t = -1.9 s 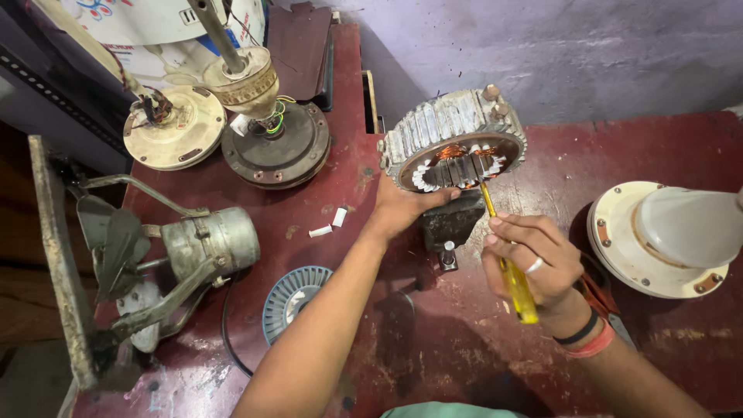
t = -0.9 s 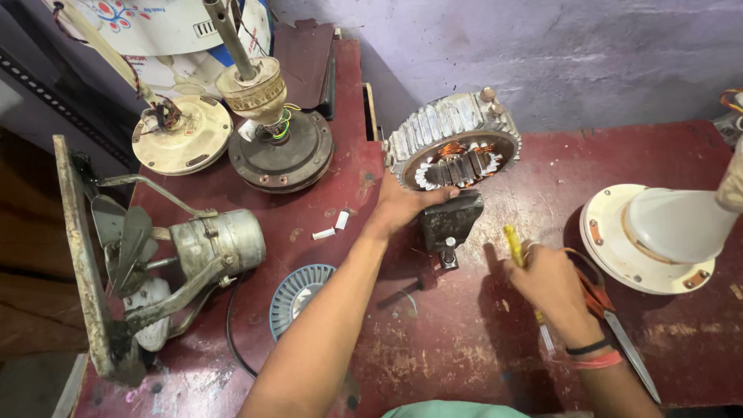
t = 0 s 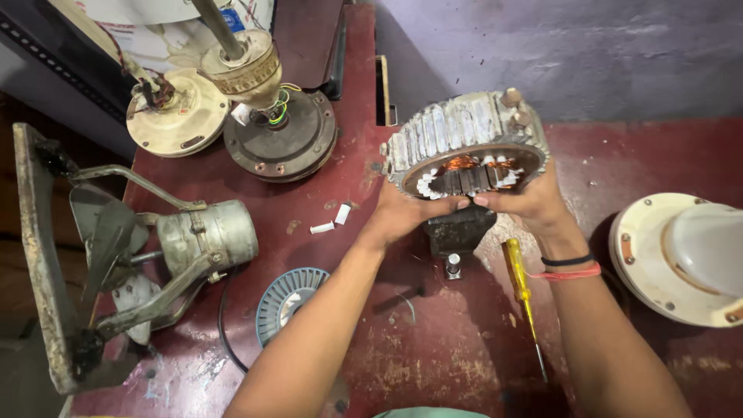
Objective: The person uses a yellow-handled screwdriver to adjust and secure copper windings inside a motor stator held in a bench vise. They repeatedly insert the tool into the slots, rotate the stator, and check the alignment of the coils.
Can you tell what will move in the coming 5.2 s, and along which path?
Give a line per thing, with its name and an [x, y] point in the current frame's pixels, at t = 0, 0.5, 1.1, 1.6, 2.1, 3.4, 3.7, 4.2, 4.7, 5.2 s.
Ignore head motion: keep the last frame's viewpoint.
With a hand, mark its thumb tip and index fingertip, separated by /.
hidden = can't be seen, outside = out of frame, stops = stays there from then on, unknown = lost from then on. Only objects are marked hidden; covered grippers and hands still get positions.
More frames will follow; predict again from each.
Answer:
left hand: [464, 206]/[455, 159] [464, 207]/[454, 162] [422, 233]/[415, 211] [479, 273]/[506, 242] [482, 265]/[505, 232] [505, 255]/[503, 224] [501, 262]/[517, 228] [499, 234]/[497, 223] [374, 199]/[377, 197] [396, 97]/[437, 134]
right hand: [481, 202]/[505, 120] [475, 213]/[489, 132] [492, 248]/[506, 233] [487, 273]/[495, 262] [494, 293]/[500, 281] [525, 273]/[517, 263] [523, 266]/[511, 257] [515, 227]/[507, 225] [498, 204]/[490, 194] [481, 188]/[474, 174]

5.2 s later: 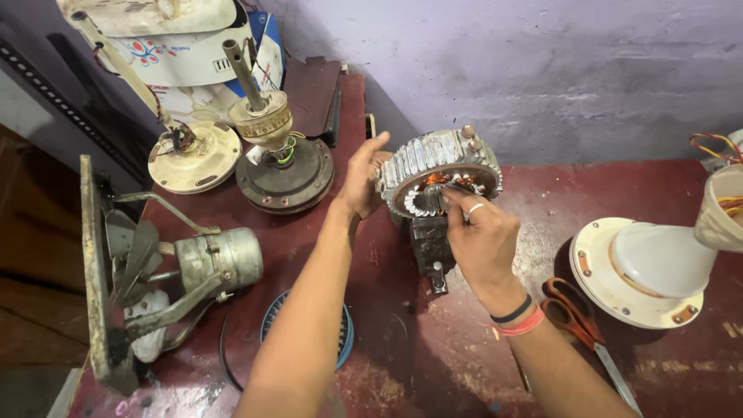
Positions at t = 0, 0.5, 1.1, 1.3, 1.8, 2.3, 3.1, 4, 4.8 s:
left hand: [383, 136]/[416, 164] [396, 150]/[418, 159] [393, 153]/[418, 156] [394, 153]/[417, 155] [394, 155]/[415, 159] [394, 155]/[411, 162] [394, 157]/[415, 161] [398, 159]/[415, 151] [405, 171]/[419, 165]
right hand: [451, 200]/[445, 189] [449, 196]/[451, 185] [423, 226]/[415, 209] [431, 217]/[427, 202] [450, 219]/[449, 210] [440, 220]/[446, 212] [464, 212]/[458, 218] [467, 215]/[462, 217] [473, 224]/[470, 231]

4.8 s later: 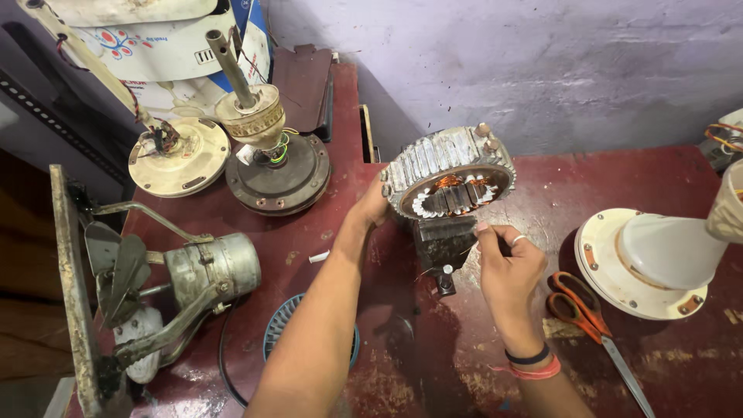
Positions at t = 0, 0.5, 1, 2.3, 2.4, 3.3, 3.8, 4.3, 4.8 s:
left hand: [407, 168]/[421, 161] [405, 170]/[419, 166] [405, 176]/[416, 169] [501, 236]/[479, 228] [497, 233]/[481, 232] [487, 282]/[486, 274] [437, 283]/[431, 269] [482, 248]/[474, 216] [473, 247]/[471, 219]
right hand: [485, 225]/[481, 232] [455, 211]/[486, 132] [466, 221]/[470, 164] [478, 215]/[471, 172] [480, 216]/[472, 174] [474, 216]/[470, 172] stops

